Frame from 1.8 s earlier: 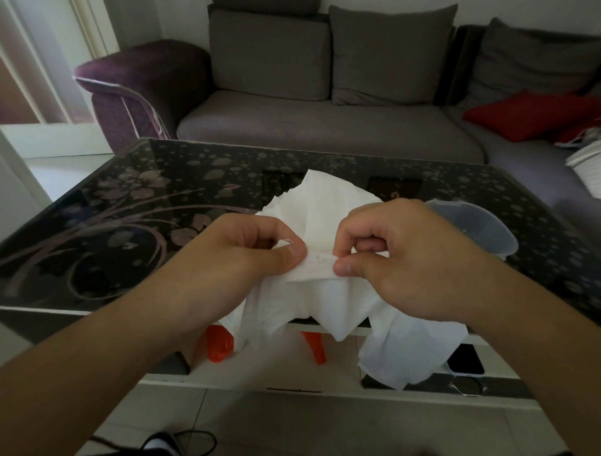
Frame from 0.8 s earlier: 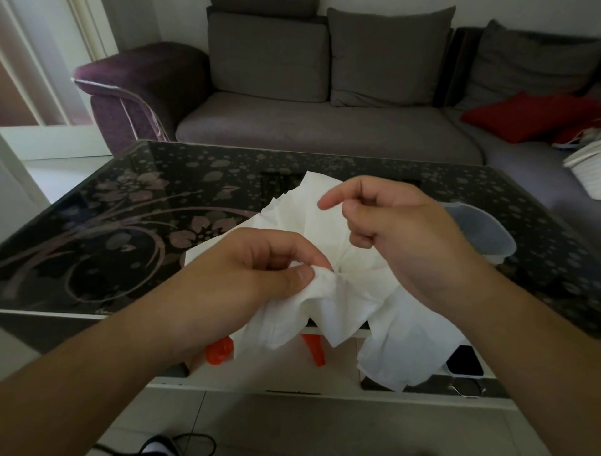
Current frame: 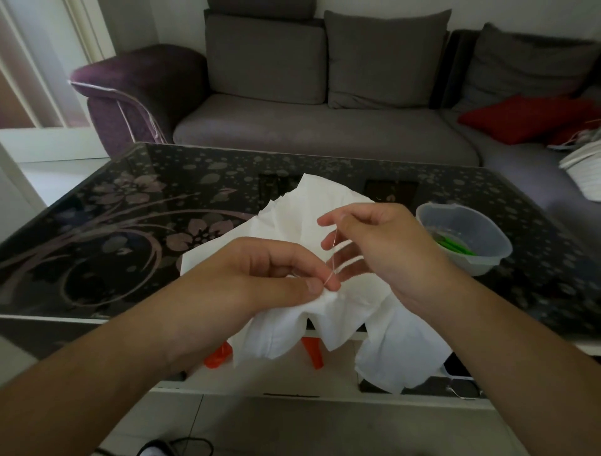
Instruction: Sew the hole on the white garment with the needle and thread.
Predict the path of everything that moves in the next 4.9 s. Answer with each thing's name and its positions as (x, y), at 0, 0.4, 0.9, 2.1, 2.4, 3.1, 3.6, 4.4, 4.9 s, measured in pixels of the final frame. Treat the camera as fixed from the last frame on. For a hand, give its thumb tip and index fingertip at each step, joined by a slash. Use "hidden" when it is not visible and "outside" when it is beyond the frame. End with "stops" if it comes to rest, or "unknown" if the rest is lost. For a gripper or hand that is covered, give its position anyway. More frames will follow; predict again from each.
sewing needle with white thread: (335, 235) (353, 225) (324, 242) (324, 259) (342, 247) (322, 245) (320, 264) (319, 267) (343, 253)
left hand: (319, 289)/(341, 288) (304, 265)/(329, 260) (298, 256)/(323, 242) (295, 256)/(314, 248) (294, 254)/(313, 248) (298, 273)/(320, 252) (299, 278)/(319, 257) (299, 279)/(320, 263) (303, 285)/(323, 267)
right hand: (337, 212)/(319, 220) (354, 229)/(352, 230) (327, 248)/(324, 259) (328, 258)/(327, 263) (343, 247)/(340, 254) (329, 242)/(315, 259) (320, 270)/(314, 281) (327, 273)/(312, 271) (341, 240)/(338, 247)

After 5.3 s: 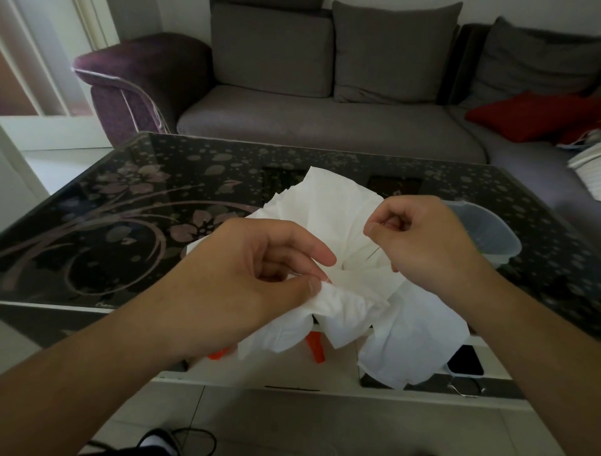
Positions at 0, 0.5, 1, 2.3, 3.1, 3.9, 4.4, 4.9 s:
white garment: (333, 278) (334, 278) (337, 277) (332, 277) (335, 276) (320, 268) stops
sewing needle with white thread: (368, 235) (371, 230) (392, 207) (512, 116) (446, 128) (312, 242) (318, 240) (308, 240)
left hand: (313, 284)/(335, 266) (316, 290)/(335, 272) (303, 302)/(337, 291) (297, 283)/(325, 278) (291, 245)/(309, 238) (292, 238)/(301, 224) (292, 245)/(307, 250) (295, 240)/(311, 244)
right hand: (368, 224)/(365, 229) (371, 222)/(365, 222) (396, 207)/(390, 199) (495, 132)/(494, 126) (460, 152)/(449, 156) (314, 250)/(309, 259) (320, 239)/(313, 249) (307, 237)/(308, 247)

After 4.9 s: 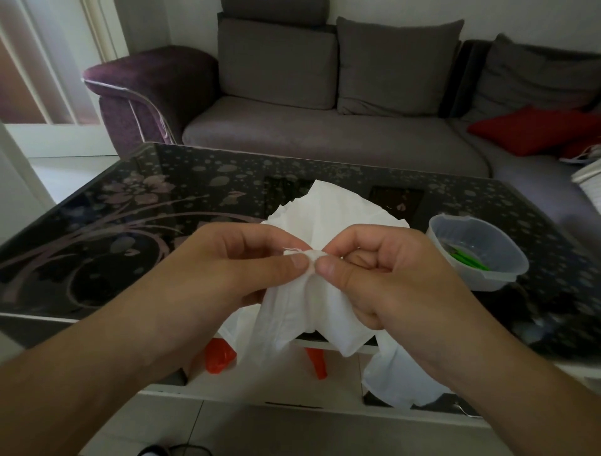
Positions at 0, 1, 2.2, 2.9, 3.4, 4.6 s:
right hand: (316, 259)/(317, 268) (327, 254)/(336, 277) (331, 261)/(324, 280) (327, 259)/(327, 279) (325, 258)/(327, 278) (335, 265)/(322, 277)

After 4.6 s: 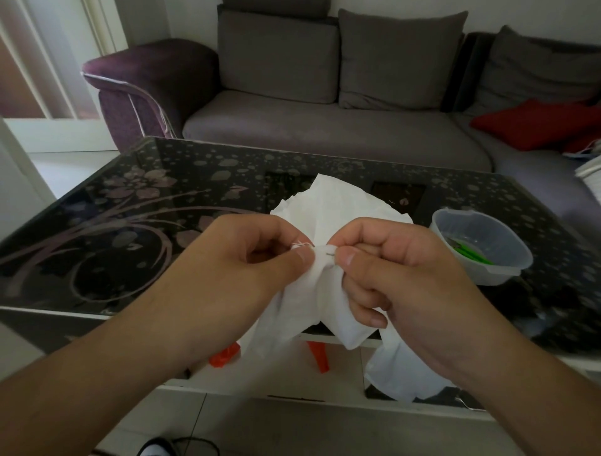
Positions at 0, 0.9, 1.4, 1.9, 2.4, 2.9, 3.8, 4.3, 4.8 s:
sewing needle with white thread: (332, 254) (331, 255) (340, 259) (343, 260) (332, 254) (332, 262) (351, 243) (389, 189) (376, 247)
left hand: (316, 247)/(325, 264) (321, 249)/(337, 262) (324, 258)/(336, 278) (329, 259)/(340, 278) (310, 249)/(327, 264) (319, 259)/(337, 275) (331, 266)/(342, 281) (317, 270)/(329, 274) (314, 264)/(338, 263)
right hand: (340, 257)/(327, 270) (336, 264)/(329, 277) (347, 245)/(317, 255) (350, 256)/(314, 245) (343, 267)/(340, 267) (341, 260)/(332, 253) (357, 236)/(348, 237) (382, 213)/(372, 218) (337, 266)/(341, 270)

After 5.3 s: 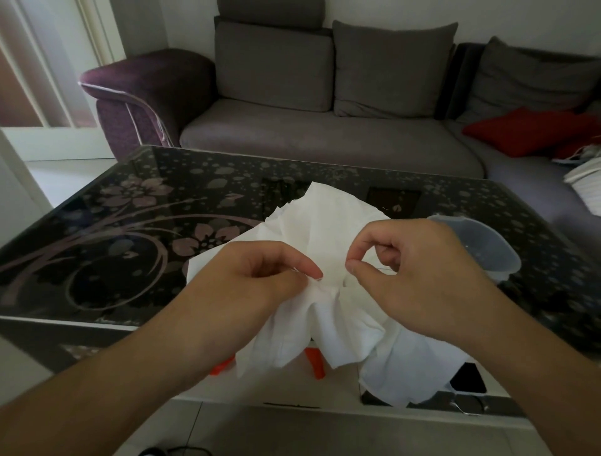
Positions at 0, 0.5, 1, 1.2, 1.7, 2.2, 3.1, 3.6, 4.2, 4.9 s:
sewing needle with white thread: (379, 246) (389, 232) (379, 244) (374, 249) (360, 265) (364, 265) (330, 263) stops
left hand: (303, 273)/(327, 274) (308, 277)/(331, 275) (298, 266)/(324, 252) (298, 265)/(323, 251) (304, 264)/(321, 253) (315, 273)/(324, 276) (310, 266)/(322, 266) (308, 267)/(321, 265) (321, 266)/(328, 264) (312, 254)/(322, 267)
right hand: (344, 260)/(351, 265) (360, 236)/(363, 238) (406, 194)/(372, 197) (334, 246)/(318, 243) (320, 270)/(322, 284) (325, 270)/(325, 282) (336, 266)/(333, 283) (335, 265)/(331, 281) (335, 270)/(321, 278) (335, 261)/(333, 273)

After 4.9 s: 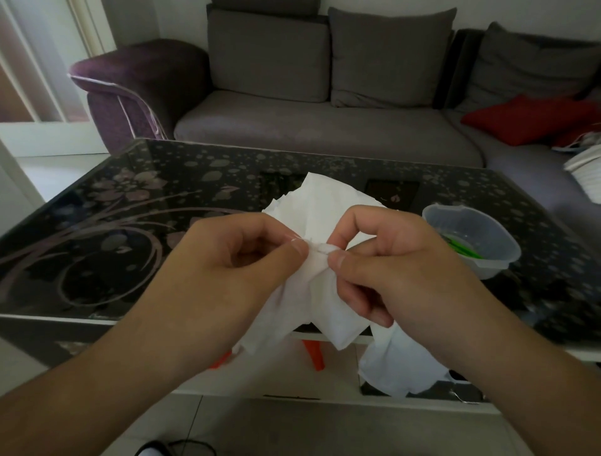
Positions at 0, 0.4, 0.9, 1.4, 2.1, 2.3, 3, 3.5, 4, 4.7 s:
sewing needle with white thread: (325, 253) (329, 252) (329, 253) (319, 252) (323, 243) (321, 243) (325, 252) (319, 238) (388, 178) (373, 224)
left hand: (304, 243)/(315, 257) (305, 245)/(318, 259) (314, 254)/(328, 270) (315, 253)/(327, 269) (295, 231)/(316, 241) (296, 226)/(317, 238) (317, 245)/(331, 262) (325, 253)/(335, 272) (315, 256)/(328, 270) (284, 237)/(300, 249)
right hand: (329, 251)/(327, 263) (336, 258)/(334, 265) (330, 264)/(327, 277) (318, 260)/(306, 243) (342, 247)/(339, 251) (339, 253)/(337, 259) (325, 259)/(329, 267) (321, 248)/(313, 253) (382, 199)/(369, 215) (339, 249)/(355, 256)

